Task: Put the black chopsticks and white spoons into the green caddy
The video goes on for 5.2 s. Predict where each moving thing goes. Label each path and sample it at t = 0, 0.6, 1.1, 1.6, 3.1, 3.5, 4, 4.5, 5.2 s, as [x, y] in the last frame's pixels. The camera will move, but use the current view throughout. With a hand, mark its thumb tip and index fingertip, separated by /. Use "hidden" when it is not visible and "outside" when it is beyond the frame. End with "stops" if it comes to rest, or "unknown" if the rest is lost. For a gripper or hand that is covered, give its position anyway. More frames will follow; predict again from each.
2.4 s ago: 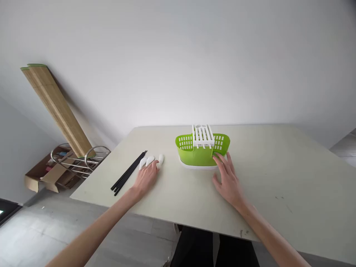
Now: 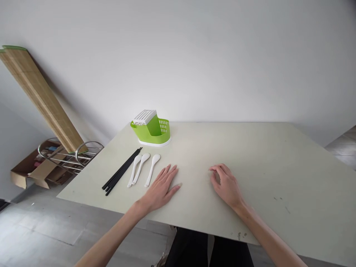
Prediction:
green utensil caddy: [151, 130] [151, 130] [151, 130] [151, 130] [151, 130] [151, 130] [151, 130] [149, 128] [185, 131]
left hand: [179, 188]/[181, 169] [178, 185]/[180, 170] [178, 185]/[180, 171] [178, 185]/[180, 171] [176, 183]/[178, 170] [176, 183]/[179, 170] [159, 155]/[159, 146] [147, 132]/[135, 124] [183, 141]/[178, 130]

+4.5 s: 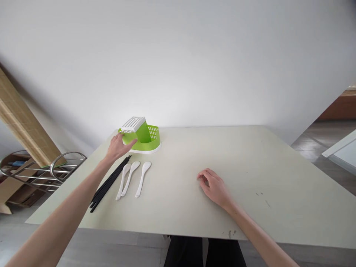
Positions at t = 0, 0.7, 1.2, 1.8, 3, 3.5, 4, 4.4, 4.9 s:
green utensil caddy: [140, 136] [176, 138] [201, 139] [207, 139] stops
bundle of black chopsticks: [110, 184] [110, 184] [110, 184] [110, 184] [110, 183] [110, 182] [107, 176] [108, 172] [119, 168]
left hand: [137, 140]/[125, 133] [174, 148]/[169, 138] [199, 152]/[196, 137] [191, 156]/[193, 141] [109, 190]/[103, 186] [109, 188]/[104, 190] [99, 187]/[102, 185] [104, 183]/[105, 183] [124, 172]/[123, 180]
right hand: [203, 180]/[199, 181] [203, 180]/[199, 181] [204, 179]/[199, 180] [204, 180]/[200, 180] [200, 163]/[200, 154] [203, 165]/[203, 155] [209, 173]/[208, 163] [209, 174]/[207, 165] [209, 173]/[207, 166]

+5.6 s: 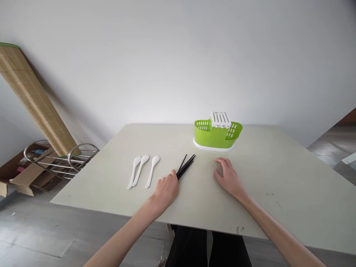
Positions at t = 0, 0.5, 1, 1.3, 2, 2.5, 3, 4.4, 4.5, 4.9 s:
bunch of white spoons: [142, 170] [142, 170] [142, 170] [146, 165] [159, 163] [218, 163] [240, 173] [225, 172] [226, 170] [233, 176]
bundle of black chopsticks: [181, 171] [186, 174] [187, 183] [187, 183] [187, 183] [187, 183] [187, 183] [187, 167] [186, 166] [183, 165]
left hand: [171, 183]/[174, 182] [182, 185]/[180, 185] [157, 173]/[144, 161] [154, 174]/[134, 162] [154, 171]/[153, 164] [209, 173]/[209, 165] [230, 195]/[233, 180] [186, 181]/[187, 167] [185, 180]/[185, 167] [182, 178]/[182, 166]
right hand: [217, 170]/[215, 161] [217, 170]/[215, 162] [217, 169]/[215, 162] [218, 169]/[215, 162] [219, 170]/[216, 163] [212, 168]/[201, 169] [228, 163]/[229, 171] [232, 177]/[229, 174] [232, 176]/[229, 173] [243, 170]/[243, 169]

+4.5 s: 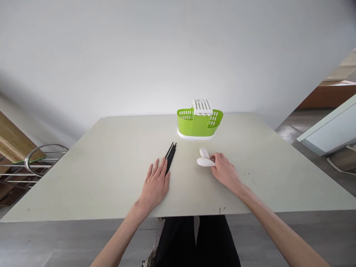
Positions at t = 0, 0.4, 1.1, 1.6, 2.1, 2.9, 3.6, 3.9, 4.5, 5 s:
bunch of white spoons: [209, 159] [215, 164] [216, 163] [215, 165] [218, 163] stops
bundle of black chopsticks: [170, 159] [167, 159] [161, 172] stops
pair of black chopsticks: hidden hidden hidden hidden hidden hidden hidden [159, 162] [154, 164] [157, 140]
left hand: [169, 174]/[169, 161] [166, 173]/[166, 160] [143, 163]/[140, 155] [142, 164]/[138, 154] [141, 164]/[139, 153] [140, 166]/[139, 156] [151, 164]/[151, 161] [163, 159]/[158, 160] [157, 155]/[156, 158] [157, 141]/[158, 144]
right hand: [214, 165]/[212, 161] [224, 157]/[223, 157] [225, 160]/[226, 156] [230, 164]/[234, 169] [226, 160]/[232, 168] [211, 129]/[210, 117] [215, 146]/[215, 134] [234, 153]/[235, 148] [240, 155]/[240, 154] [240, 156]/[238, 154]

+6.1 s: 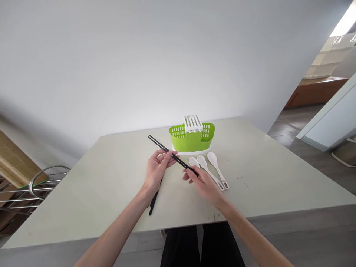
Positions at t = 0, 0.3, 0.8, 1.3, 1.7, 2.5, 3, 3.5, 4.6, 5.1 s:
pair of black chopsticks: [174, 156] [174, 160] [153, 126] [174, 123] [178, 125] stops
pair of black chopsticks: hidden hidden hidden hidden hidden hidden hidden [155, 179] [138, 178] [155, 174]
left hand: [173, 150]/[168, 154] [173, 155]/[173, 159] [152, 122]/[153, 125] [176, 118]/[174, 122] [182, 123]/[177, 124] [161, 129]/[158, 129] [160, 173]/[157, 174] [156, 175]/[155, 175] [139, 179]/[143, 178] [153, 170]/[153, 167]
right hand: [187, 166]/[183, 171] [191, 173]/[185, 180] [207, 145]/[204, 134] [206, 152]/[202, 141] [208, 151]/[201, 143] [238, 164]/[235, 155] [240, 168]/[236, 163] [241, 168]/[237, 165] [240, 168]/[238, 168] [196, 195]/[191, 185]

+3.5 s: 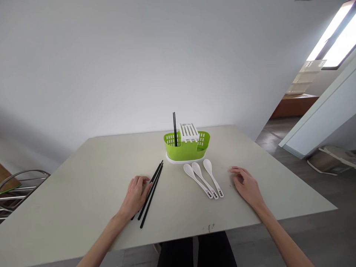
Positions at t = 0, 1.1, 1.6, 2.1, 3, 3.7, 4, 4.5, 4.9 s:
pair of black chopsticks: [149, 187] [131, 186] [151, 182] [159, 179] [167, 180] [149, 125] [166, 124] [171, 128] [171, 129]
left hand: [150, 183]/[149, 182] [132, 187]/[136, 186] [148, 177]/[148, 174] [159, 177]/[159, 173] [168, 177]/[168, 175] [155, 124]/[153, 127] [169, 125]/[166, 124] [177, 130]/[171, 131] [177, 131]/[170, 131]
right hand: [235, 176]/[231, 173] [234, 176]/[232, 175] [193, 206]/[187, 194] [178, 199]/[170, 197] [185, 196]/[176, 200] [235, 174]/[231, 171] [239, 173]/[235, 173] stops

